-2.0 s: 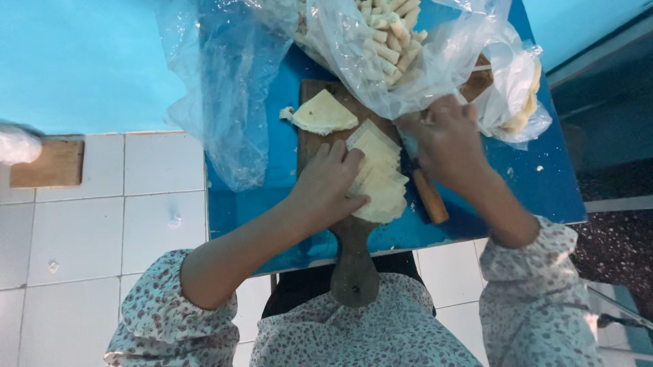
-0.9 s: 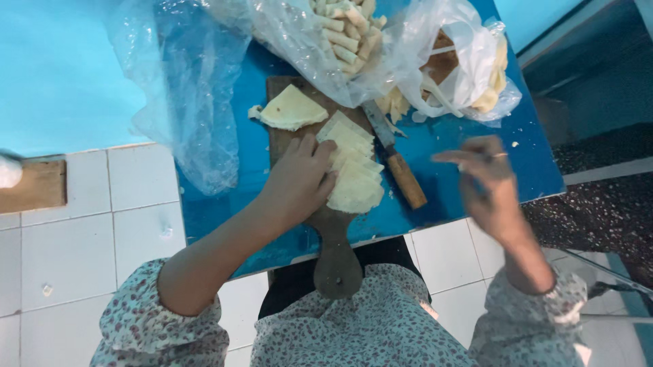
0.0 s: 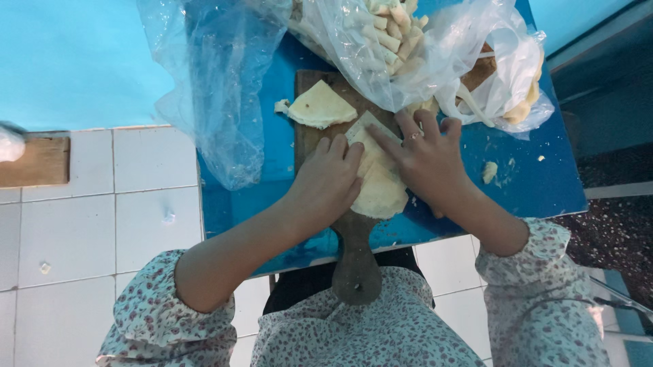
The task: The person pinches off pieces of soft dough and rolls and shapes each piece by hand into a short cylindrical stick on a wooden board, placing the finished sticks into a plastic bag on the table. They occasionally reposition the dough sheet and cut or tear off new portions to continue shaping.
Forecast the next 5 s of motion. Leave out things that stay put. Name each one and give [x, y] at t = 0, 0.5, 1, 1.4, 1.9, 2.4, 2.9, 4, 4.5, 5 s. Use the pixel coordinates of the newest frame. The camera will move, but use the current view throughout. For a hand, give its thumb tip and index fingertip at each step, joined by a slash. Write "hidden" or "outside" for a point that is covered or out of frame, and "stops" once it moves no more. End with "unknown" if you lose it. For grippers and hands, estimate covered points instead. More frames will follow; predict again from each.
small white plastic spoon: [469, 100] [469, 100] [469, 100] [475, 78] [465, 77] [477, 69] [422, 185] [498, 102] [462, 93] [462, 93]
thin pale dough wrapper: [381, 196] [381, 196] [381, 196] [381, 196] [381, 196] [381, 196] [370, 204] [378, 208] [373, 205] [371, 202]
left hand: [356, 182]/[359, 150] [355, 183]/[357, 155] [338, 168]/[342, 131] [326, 165]/[329, 133] [319, 218]/[310, 196] [319, 200]/[318, 193] [320, 210]/[326, 190] [346, 213]/[346, 204] [344, 221]/[349, 210] [345, 225]/[350, 211]
right hand: [398, 149]/[370, 122] [404, 135]/[375, 110] [445, 122]/[465, 89] [454, 86]/[465, 60] [439, 83]/[454, 61] [477, 66]/[502, 52] [435, 172]/[453, 154] [516, 112]/[550, 106] [370, 222]/[393, 203] [372, 217]/[404, 199]

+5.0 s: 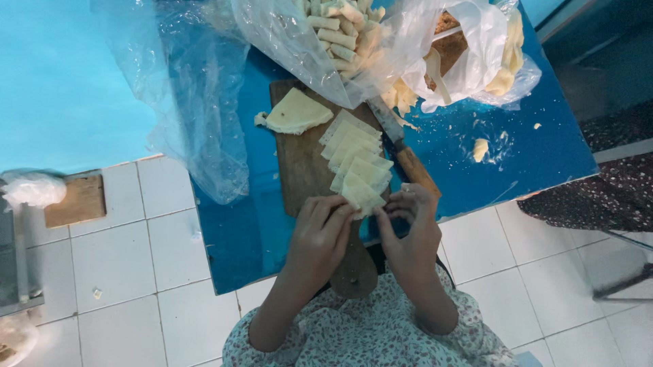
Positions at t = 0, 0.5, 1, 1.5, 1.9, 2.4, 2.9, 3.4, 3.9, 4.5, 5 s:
thin pale dough wrapper: [361, 197] [360, 195] [355, 192] [353, 191] [351, 194] [351, 192] [351, 190] [349, 187] [349, 182] [343, 178] [344, 168]
left hand: [348, 222]/[350, 208] [353, 221]/[353, 207] [357, 221]/[355, 206] [347, 221]/[349, 203] [339, 221]/[345, 205] [335, 211]/[342, 201] [336, 200]/[338, 194] [335, 202]/[338, 194] [332, 196]/[335, 187] [329, 185]/[331, 170] [335, 181]/[324, 155]
right hand: [377, 210]/[405, 188] [380, 204]/[404, 182] [372, 202]/[396, 187] [360, 222]/[375, 195] [366, 214]/[353, 186] [353, 205]/[355, 177] [355, 197]/[345, 175] [350, 200]/[348, 168] [348, 196]/[342, 171] [354, 194]/[347, 176] [349, 167]/[361, 134]

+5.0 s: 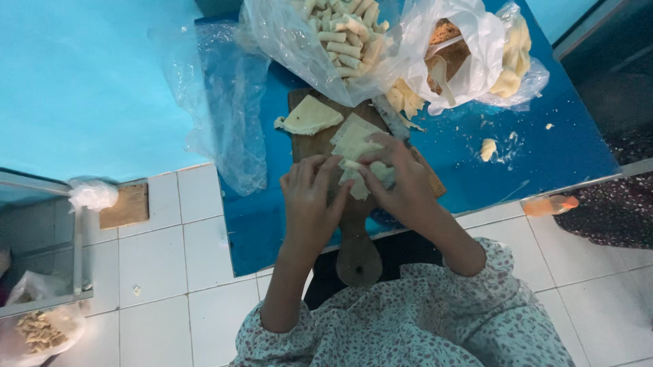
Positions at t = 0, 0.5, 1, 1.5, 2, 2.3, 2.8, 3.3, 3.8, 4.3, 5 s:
small white plastic spoon: [442, 80] [442, 80] [442, 80] [439, 78] [447, 70] [448, 71] [441, 143] [393, 184] [394, 192] [490, 103] [450, 99]
thin pale dough wrapper: [353, 166] [459, 143] hidden hidden hidden hidden hidden hidden hidden hidden hidden
left hand: [350, 183]/[339, 158] [349, 180]/[326, 151] [344, 175]/[327, 153] [340, 184]/[323, 162] [344, 194]/[328, 170] [347, 195]/[331, 173] [359, 209]/[344, 195] [353, 206]/[343, 202] [352, 207]/[342, 204] [354, 208]/[344, 202] [364, 207]/[359, 203]
right hand: [363, 171]/[374, 139] [422, 117]/[455, 97] [464, 93]/[488, 63] [434, 95]/[450, 67] [447, 72]/[457, 51] [462, 67]/[474, 51] [471, 138]/[482, 127] [415, 188]/[424, 176] [416, 205]/[415, 197] [500, 110]/[532, 95] [389, 196]/[400, 175]

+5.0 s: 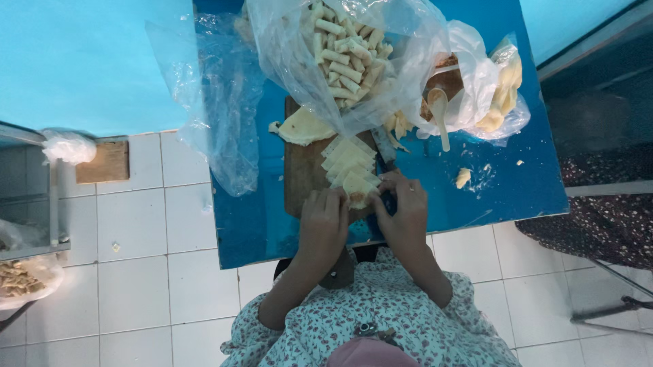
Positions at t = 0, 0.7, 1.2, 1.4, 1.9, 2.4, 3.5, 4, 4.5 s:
left hand: [346, 204]/[342, 200] [350, 209]/[350, 198] [350, 213]/[351, 200] [353, 217]/[353, 199] [357, 215]/[354, 198] [358, 214]/[354, 201] [352, 209]/[352, 200] [345, 203]/[353, 193] [349, 198]/[350, 193]
right hand: [370, 196]/[383, 178] [365, 207]/[371, 198] [367, 220]/[368, 199] [369, 211]/[368, 196] [368, 205]/[372, 190] [367, 206]/[367, 193] [364, 207]/[367, 189] [365, 197]/[369, 183] [364, 199]/[364, 185]

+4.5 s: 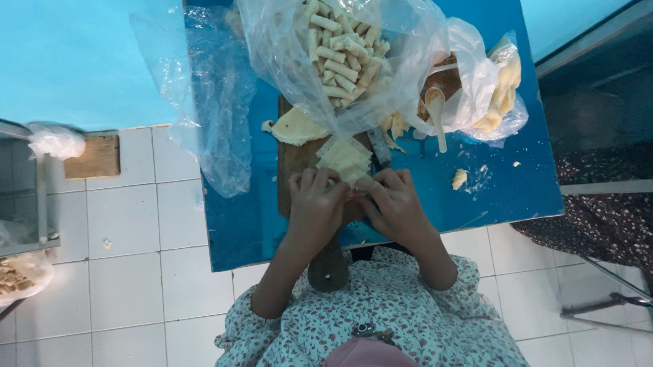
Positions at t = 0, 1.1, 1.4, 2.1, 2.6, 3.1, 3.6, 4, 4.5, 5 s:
small white plastic spoon: [437, 115] [437, 115] [437, 115] [437, 115] [448, 105] [449, 96] [442, 106] [455, 104] [372, 181] [386, 174]
left hand: [344, 197]/[345, 192] [339, 184]/[337, 169] [350, 191]/[340, 165] [338, 190]/[324, 178] [337, 193]/[331, 189] [336, 192]/[327, 183] [332, 191]/[323, 186] [331, 191]/[322, 181] [330, 189]/[319, 171] [330, 190]/[319, 170]
right hand: [359, 198]/[360, 184] [361, 180]/[361, 168] [363, 189]/[376, 160] [448, 115]/[481, 96] [458, 116]/[476, 104] [458, 106]/[464, 89] [456, 110]/[467, 95] [480, 112]/[496, 99] [404, 189]/[410, 176] [424, 195]/[427, 194]

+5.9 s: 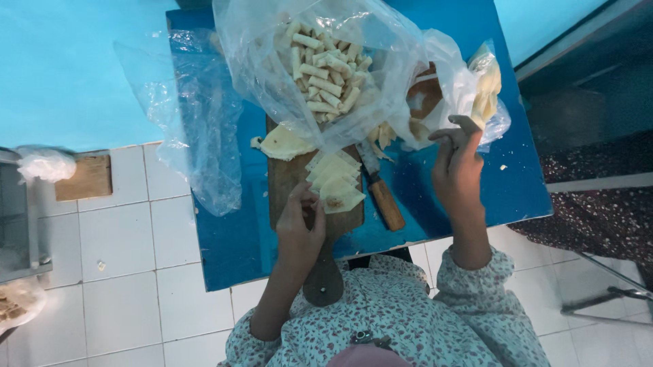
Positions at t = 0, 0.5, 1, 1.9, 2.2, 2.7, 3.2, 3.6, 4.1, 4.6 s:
small white plastic spoon: [431, 134] [433, 128] [396, 175] [464, 121] [423, 114] stops
left hand: [322, 203]/[309, 184] [321, 205]/[307, 184] [325, 204]/[312, 183] [332, 203]/[328, 196] [337, 207]/[337, 194] [339, 212]/[341, 200] stops
right hand: [446, 137]/[454, 121] [465, 132]/[479, 119] [436, 173]/[447, 160] [479, 142]/[501, 127] [408, 169]/[421, 152] [358, 205]/[369, 183] [356, 202]/[375, 182] [352, 200]/[379, 176] [357, 199]/[380, 174] [353, 215]/[361, 198]

